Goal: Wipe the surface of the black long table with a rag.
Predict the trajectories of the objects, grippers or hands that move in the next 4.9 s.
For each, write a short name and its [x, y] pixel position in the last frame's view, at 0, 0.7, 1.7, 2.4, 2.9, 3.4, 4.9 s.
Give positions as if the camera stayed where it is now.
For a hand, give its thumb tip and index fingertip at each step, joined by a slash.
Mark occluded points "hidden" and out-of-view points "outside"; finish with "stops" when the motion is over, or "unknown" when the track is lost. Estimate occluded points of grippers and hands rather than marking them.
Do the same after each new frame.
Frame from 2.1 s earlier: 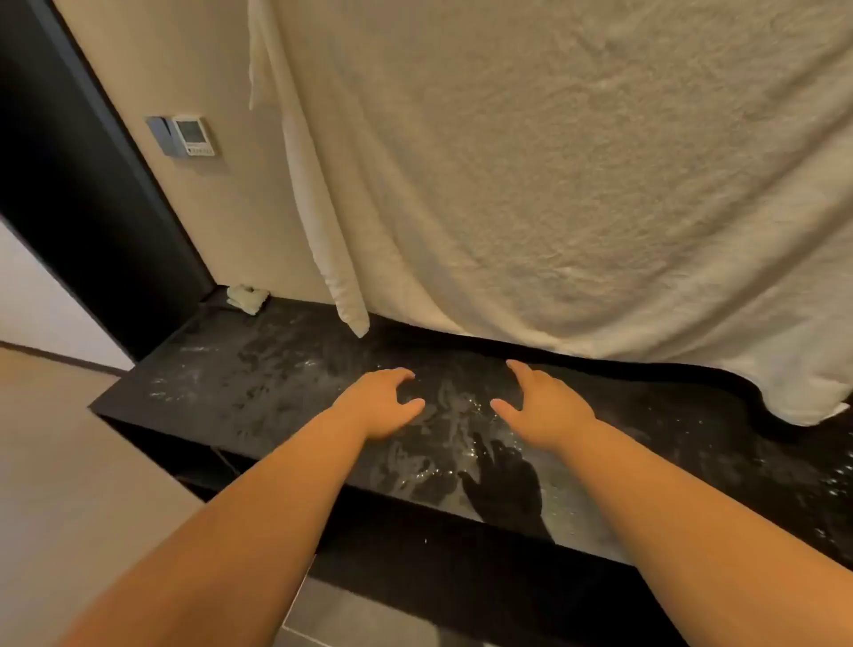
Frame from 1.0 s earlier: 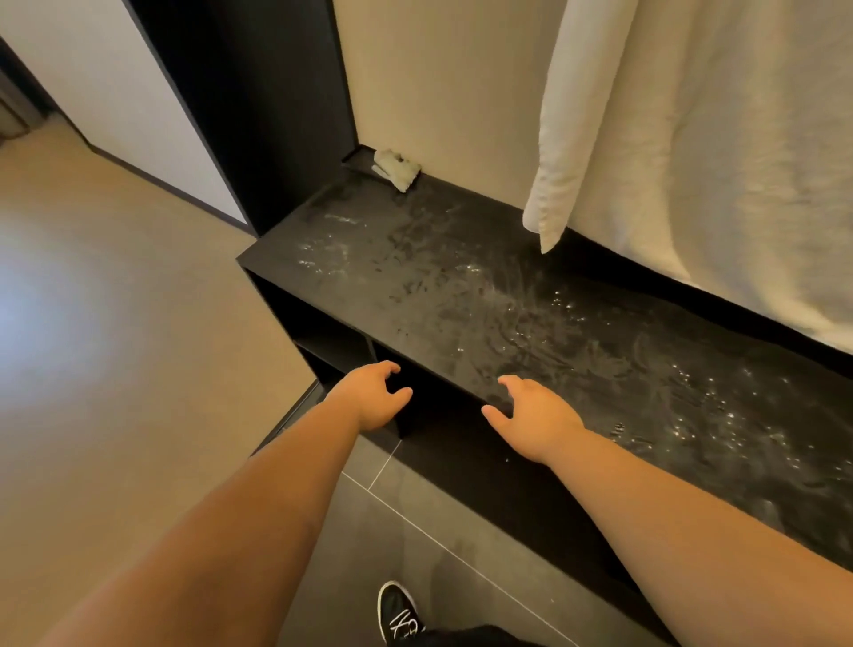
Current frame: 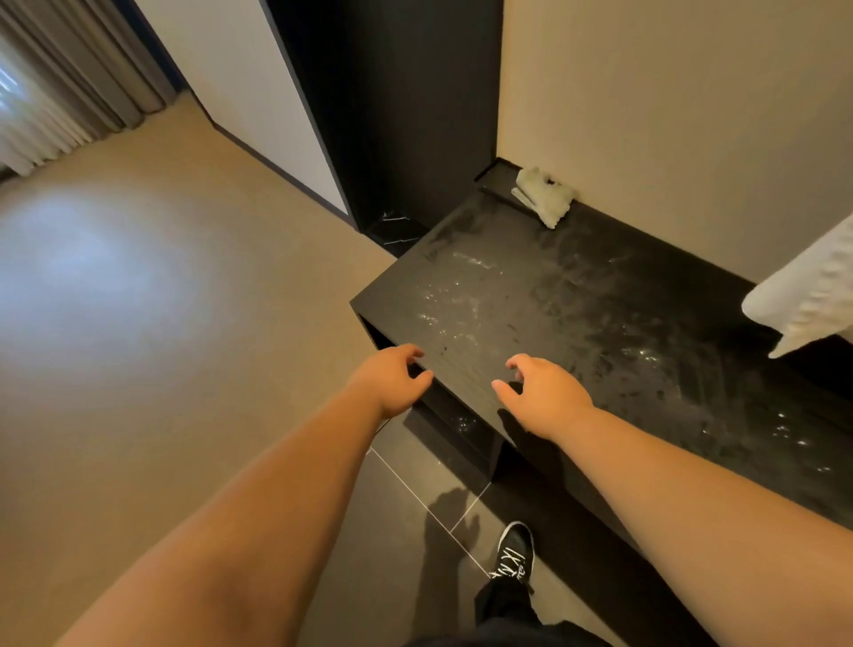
grey-green rag: [544, 196] [544, 196] [544, 196] [534, 187] [511, 216] [500, 245] [516, 229]
left hand: [430, 373]/[420, 353] [428, 259]/[425, 245] [472, 207]/[475, 202] [478, 213]/[484, 204] [451, 219]/[459, 208] [443, 251]/[448, 223] [450, 245]/[451, 218]
right hand: [496, 377]/[508, 359] [486, 273]/[500, 266] [502, 230]/[517, 234] [530, 194]/[542, 183] [519, 206]/[524, 217] [494, 262]/[509, 240] [499, 239]/[512, 214]

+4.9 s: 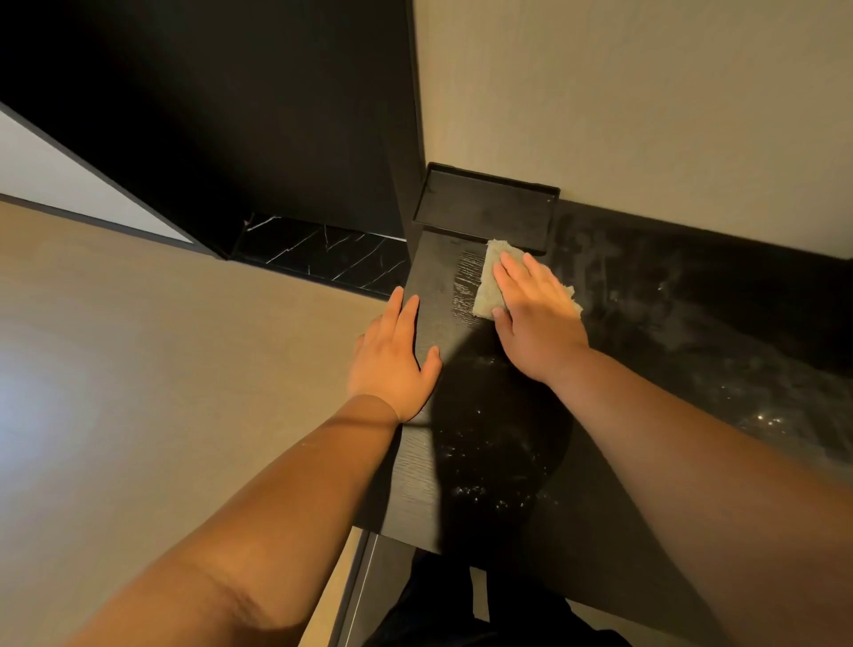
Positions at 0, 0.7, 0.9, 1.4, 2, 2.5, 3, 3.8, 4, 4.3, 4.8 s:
grey-green rag: [517, 284] [475, 325] [475, 278] [442, 273] [460, 293] [504, 309] [461, 342] [432, 375] [445, 300] [417, 371] [425, 386]
left hand: [434, 346]/[410, 296] [432, 345]/[404, 295] [430, 346]/[403, 296] [418, 367]/[395, 316] [417, 367]/[392, 315] [416, 365]/[391, 312] [407, 377]/[380, 332] [391, 411]/[373, 381] stops
right hand: [501, 309]/[502, 262] [473, 351]/[450, 304] [461, 303]/[457, 250] [426, 318]/[422, 250] [418, 317]/[420, 274] [458, 329]/[483, 284] [431, 365]/[439, 317] [418, 395]/[401, 358] [432, 313]/[429, 259] [415, 394]/[381, 354] [420, 411]/[388, 374]

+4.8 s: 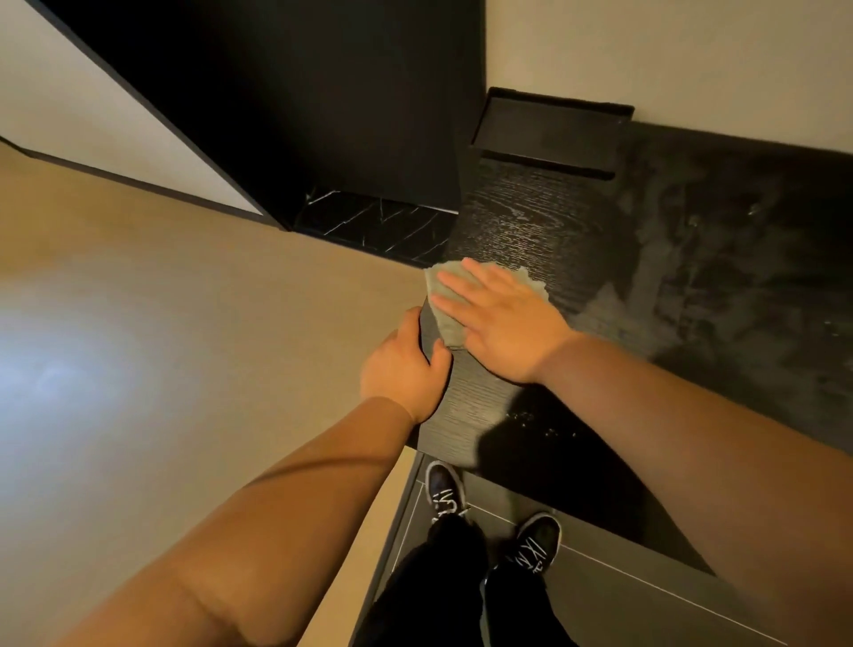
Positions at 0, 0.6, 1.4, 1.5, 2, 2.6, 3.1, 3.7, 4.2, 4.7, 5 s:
grey-green rag: [475, 302] [530, 302] [534, 320] [506, 366] [469, 357] [467, 352] [448, 384] [476, 406] [490, 431] [493, 429] [419, 429]
left hand: [440, 335]/[422, 306] [438, 335]/[425, 296] [437, 336]/[429, 305] [437, 336]/[428, 307] [418, 357]/[417, 336] [419, 363]/[418, 335] [386, 401]/[395, 356] [380, 375]/[410, 328] [383, 390]/[422, 337] [393, 396]/[420, 339] [389, 378]/[421, 337]
right hand: [468, 330]/[437, 296] [509, 322]/[497, 283] [509, 345]/[505, 293] [493, 392]/[477, 338] [453, 380]/[434, 335] [454, 378]/[429, 337] [423, 411]/[415, 363] [438, 414]/[458, 368] [454, 434]/[480, 388] [455, 430]/[482, 384] [391, 437]/[405, 386]

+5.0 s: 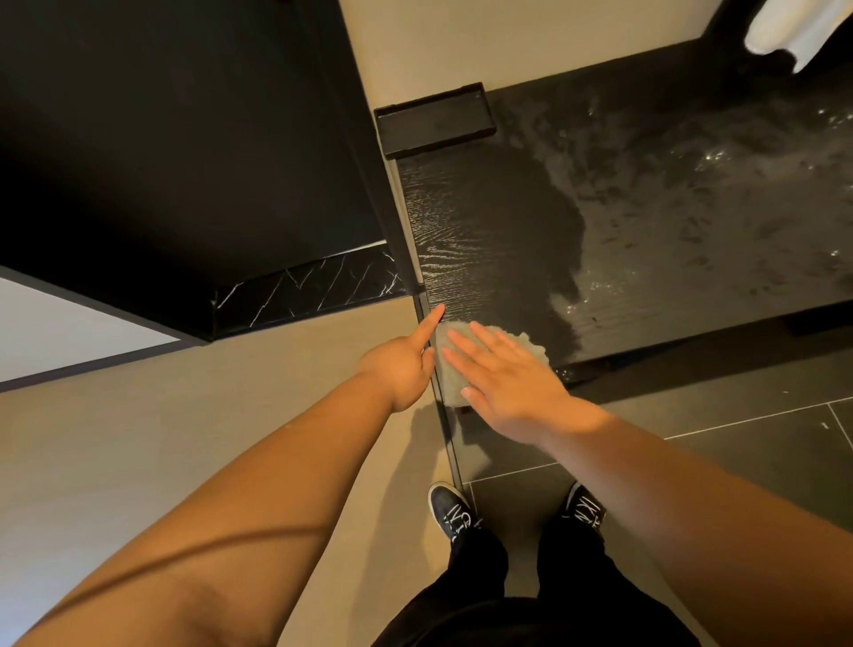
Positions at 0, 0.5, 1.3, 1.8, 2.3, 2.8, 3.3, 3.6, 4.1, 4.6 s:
grey-green rag: [482, 363] [519, 346] [638, 293] [619, 289] [604, 294] [617, 310] [610, 321] [674, 285] [618, 293] [635, 272]
left hand: [433, 346]/[438, 301] [472, 320]/[448, 287] [520, 313]/[492, 275] [510, 305]/[483, 272] stops
right hand: [467, 382]/[451, 341] [500, 370]/[484, 325] [617, 316]/[602, 279] [607, 315]/[583, 276] [587, 323]/[569, 280] [603, 340]/[580, 298] [598, 354]/[574, 312] [647, 310]/[651, 276] [596, 305]/[609, 257] [606, 284]/[610, 241]

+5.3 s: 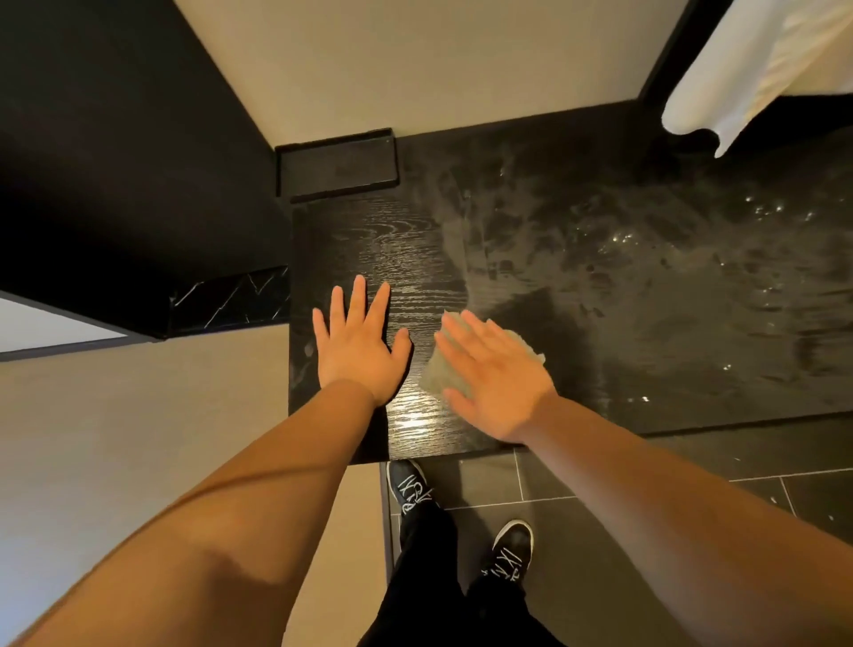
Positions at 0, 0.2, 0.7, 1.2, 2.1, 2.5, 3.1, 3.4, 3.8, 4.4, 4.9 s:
grey-green rag: [476, 363] [532, 305] [533, 294] [501, 296] [455, 306] [496, 274] [469, 263] [527, 222] [463, 256] [480, 221] [471, 208]
left hand: [402, 325]/[381, 283] [402, 325]/[381, 283] [401, 327]/[381, 283] [402, 325]/[382, 283] [403, 329]/[382, 285] [403, 327]/[383, 284] [392, 265]/[377, 227] [391, 265]/[376, 228] [391, 266]/[376, 228] [392, 265]/[377, 228] [392, 229]/[364, 199]
right hand: [446, 387]/[443, 333] [498, 320]/[518, 274] [500, 309]/[513, 265] [477, 313]/[484, 260] [424, 331]/[430, 276] [463, 288]/[487, 240] [441, 274]/[452, 232] [499, 227]/[517, 193] [439, 275]/[436, 230] [452, 235]/[455, 197] [446, 226]/[453, 184]

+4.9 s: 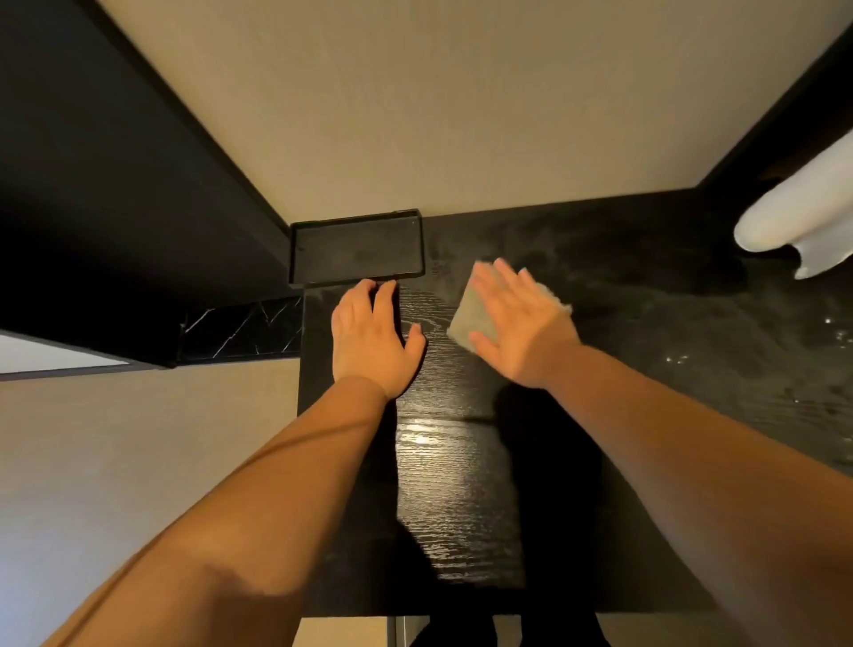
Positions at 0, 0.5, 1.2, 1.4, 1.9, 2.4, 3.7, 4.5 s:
grey-green rag: [504, 310] [474, 299] [466, 260] [473, 302] [470, 268] [495, 257] [543, 247] [548, 239]
left hand: [414, 326]/[385, 288] [413, 325]/[389, 293] [414, 326]/[390, 292] [414, 326]/[390, 292] [414, 325]/[390, 291] [413, 326]/[372, 269] [419, 326]/[386, 271] [418, 324]/[399, 271]
right hand: [475, 331]/[484, 279] [450, 322]/[446, 280] [439, 276]/[437, 234] [453, 326]/[439, 283] [451, 295]/[448, 256] [481, 278]/[472, 242] [515, 264]/[527, 222] [522, 252]/[522, 209]

